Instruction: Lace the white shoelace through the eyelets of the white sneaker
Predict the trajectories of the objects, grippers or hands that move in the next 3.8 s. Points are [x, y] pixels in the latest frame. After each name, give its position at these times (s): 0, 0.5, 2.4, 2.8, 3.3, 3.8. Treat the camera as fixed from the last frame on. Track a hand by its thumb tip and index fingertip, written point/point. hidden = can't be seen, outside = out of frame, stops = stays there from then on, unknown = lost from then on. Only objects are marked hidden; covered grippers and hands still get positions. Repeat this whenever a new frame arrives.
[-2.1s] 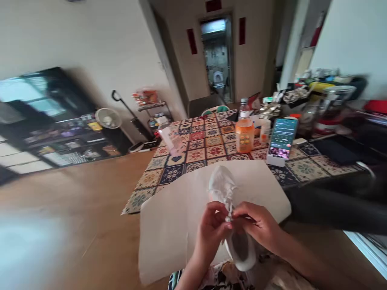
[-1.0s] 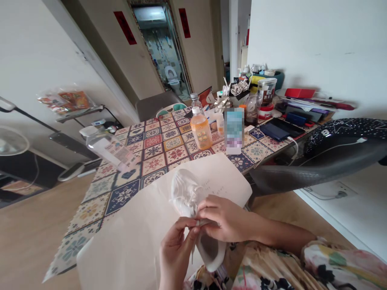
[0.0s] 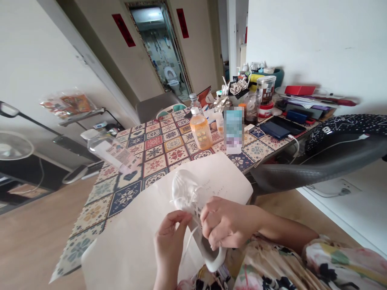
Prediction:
white shoelace: [196, 222] [199, 219] [199, 220] [201, 237] [198, 234] [198, 234]
left hand: [189, 216]/[183, 216] [190, 225]/[185, 219] [196, 269]/[199, 264] [201, 243]/[198, 245] [204, 242]/[202, 246] [197, 238]/[195, 244]
right hand: [208, 247]/[217, 251] [205, 235]/[206, 232] [213, 223]/[209, 226] [205, 245]/[201, 242] [205, 237]/[211, 239] [203, 237]/[203, 237]

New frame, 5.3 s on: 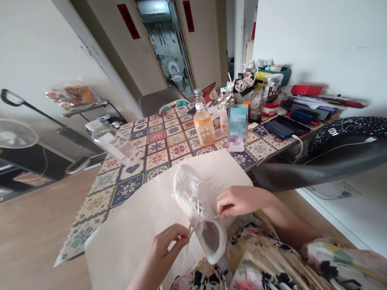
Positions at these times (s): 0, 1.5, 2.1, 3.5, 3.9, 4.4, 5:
white shoelace: [201, 218] [202, 216] [200, 217] [203, 219] [206, 226] [206, 227] [201, 223]
left hand: [187, 236]/[186, 244] [198, 222]/[198, 225] [198, 220]/[197, 222] [200, 225]/[197, 224] [201, 224]/[202, 225] [199, 226]/[200, 231] [203, 223]/[202, 229]
right hand: [218, 220]/[225, 220] [202, 211]/[202, 210] [204, 219]/[198, 219] [205, 231]/[211, 229] [219, 251]/[225, 252] [211, 225]/[206, 222] [204, 224]/[204, 225]

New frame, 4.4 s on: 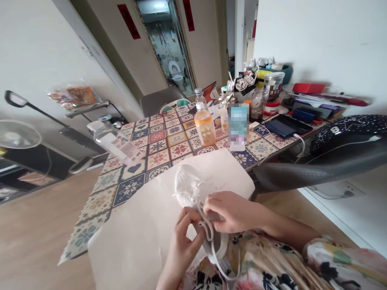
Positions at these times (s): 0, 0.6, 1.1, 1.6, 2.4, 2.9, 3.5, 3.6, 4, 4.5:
white shoelace: [207, 226] [202, 223] [206, 230] [204, 219] [203, 224] [200, 226] [203, 220] stops
left hand: [201, 225]/[201, 230] [204, 223]/[203, 228] [184, 247]/[186, 254] [163, 271]/[174, 283] [210, 242]/[210, 250] [199, 235]/[197, 240] [157, 226]/[154, 231] [160, 224]/[158, 231] [192, 226]/[192, 237] [186, 236]/[184, 247]
right hand: [212, 225]/[207, 221] [205, 223]/[205, 224] [211, 237]/[215, 235] [249, 185]/[246, 192] [206, 236]/[213, 234] [205, 239]/[204, 239] [234, 187]/[232, 190] [234, 190]/[232, 192] [213, 213]/[220, 215] [226, 227]/[228, 221]

